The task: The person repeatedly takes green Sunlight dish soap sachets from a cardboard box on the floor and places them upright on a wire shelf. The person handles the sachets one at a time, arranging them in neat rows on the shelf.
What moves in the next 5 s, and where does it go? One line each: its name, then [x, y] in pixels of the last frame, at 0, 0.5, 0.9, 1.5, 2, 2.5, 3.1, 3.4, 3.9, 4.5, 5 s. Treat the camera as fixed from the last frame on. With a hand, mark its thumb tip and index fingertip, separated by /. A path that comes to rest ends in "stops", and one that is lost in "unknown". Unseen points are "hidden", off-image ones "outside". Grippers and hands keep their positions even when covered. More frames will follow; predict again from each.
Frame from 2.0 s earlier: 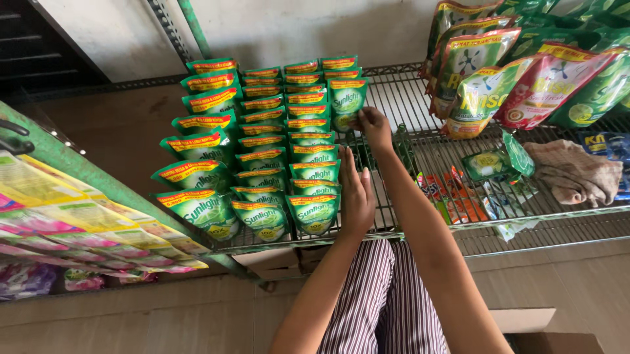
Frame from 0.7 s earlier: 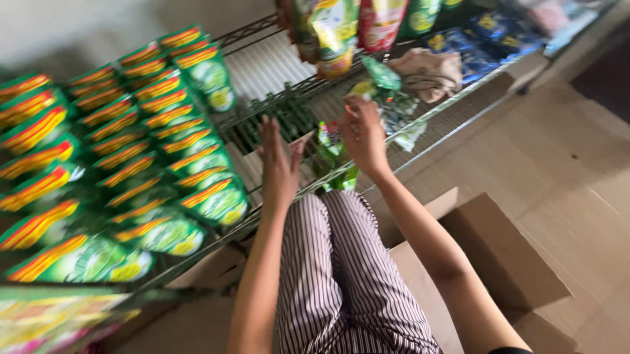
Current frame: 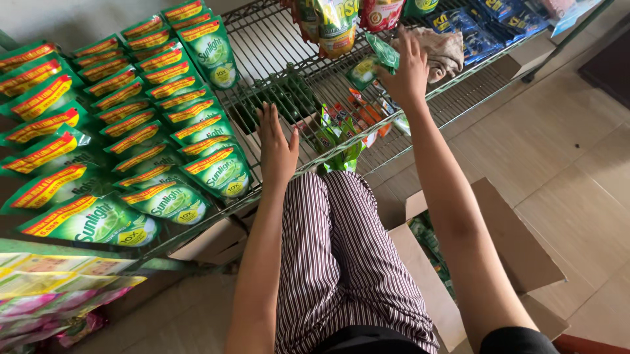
green Sunlight dish soap sachet: [384, 53] [358, 49] [310, 101] [305, 93] [313, 95] [280, 84] [216, 57] [212, 60] [211, 60] [213, 66] [213, 66]
left hand: [295, 128]/[272, 106] [302, 123]/[284, 104] [298, 132]/[301, 122] [294, 129]/[295, 125] [293, 130]/[297, 127] [277, 129]/[251, 112] [264, 123]/[237, 106] [265, 124]/[237, 107] [265, 123]/[237, 104] [278, 132]/[265, 110] [292, 133]/[274, 110]
right hand: [389, 63]/[400, 38] [380, 30]/[384, 43] [332, 77]/[327, 81] [329, 125]/[327, 124] [333, 124]/[330, 119] [306, 93]/[302, 95] [239, 68]/[236, 69] [238, 72]/[234, 73] [238, 73]/[235, 71] [329, 104]/[334, 85] [360, 86]/[364, 67]

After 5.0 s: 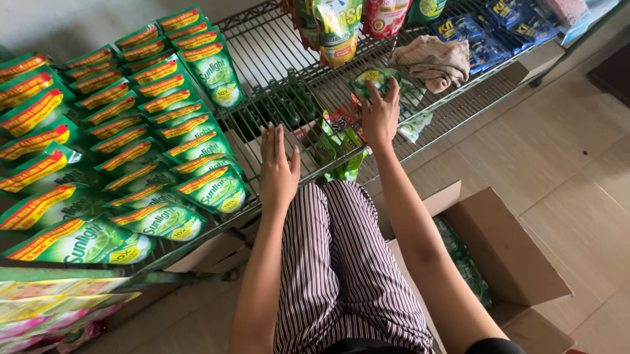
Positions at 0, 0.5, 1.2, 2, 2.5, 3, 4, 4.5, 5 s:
green Sunlight dish soap sachet: [375, 84] [354, 107] [323, 181] [318, 184] [308, 161] [306, 158] [313, 171] [319, 136] [298, 112]
left hand: [295, 149]/[278, 127] [302, 152]/[301, 135] [320, 213]/[321, 197] [325, 230]/[317, 205] [299, 186]/[302, 183] [299, 181]/[303, 187] [296, 172]/[312, 171] [302, 149]/[306, 138] [277, 144]/[264, 126]
right hand: [364, 99]/[369, 80] [372, 124]/[370, 112] [359, 168]/[343, 169] [347, 156]/[342, 149] [329, 131]/[332, 121] [324, 188]/[328, 166] [345, 195]/[342, 183] [348, 152]/[344, 138] [322, 116]/[318, 114]

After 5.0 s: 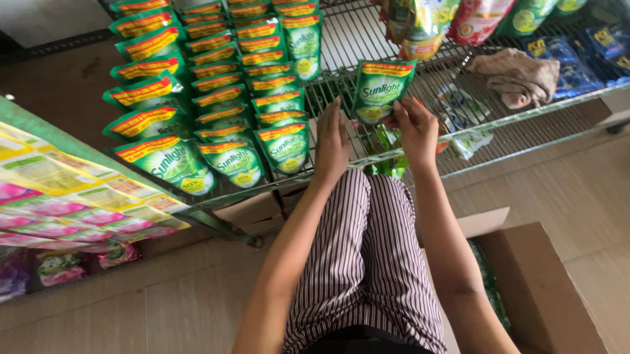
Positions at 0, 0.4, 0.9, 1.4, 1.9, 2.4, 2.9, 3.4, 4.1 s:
green Sunlight dish soap sachet: [381, 91] [330, 53] [302, 52] [308, 45] stops
green Sunlight dish soap sachet: hidden hidden hidden hidden hidden [491, 270] [491, 270] [498, 276] [518, 185]
left hand: [345, 120]/[338, 100] [334, 126]/[316, 96] [330, 123]/[311, 95] [334, 117]/[321, 89] [395, 130]/[408, 109] [469, 250]/[496, 240] [471, 257]/[494, 246] [470, 266]/[491, 250] [460, 204]/[465, 196]
right hand: [397, 105]/[392, 102] [348, 67]/[344, 66] [320, 63]/[316, 62] [327, 70]/[329, 57] [426, 160]/[429, 150] [468, 323]/[475, 321] [448, 326]/[458, 317] [491, 307]/[491, 297] [566, 198]/[558, 185]

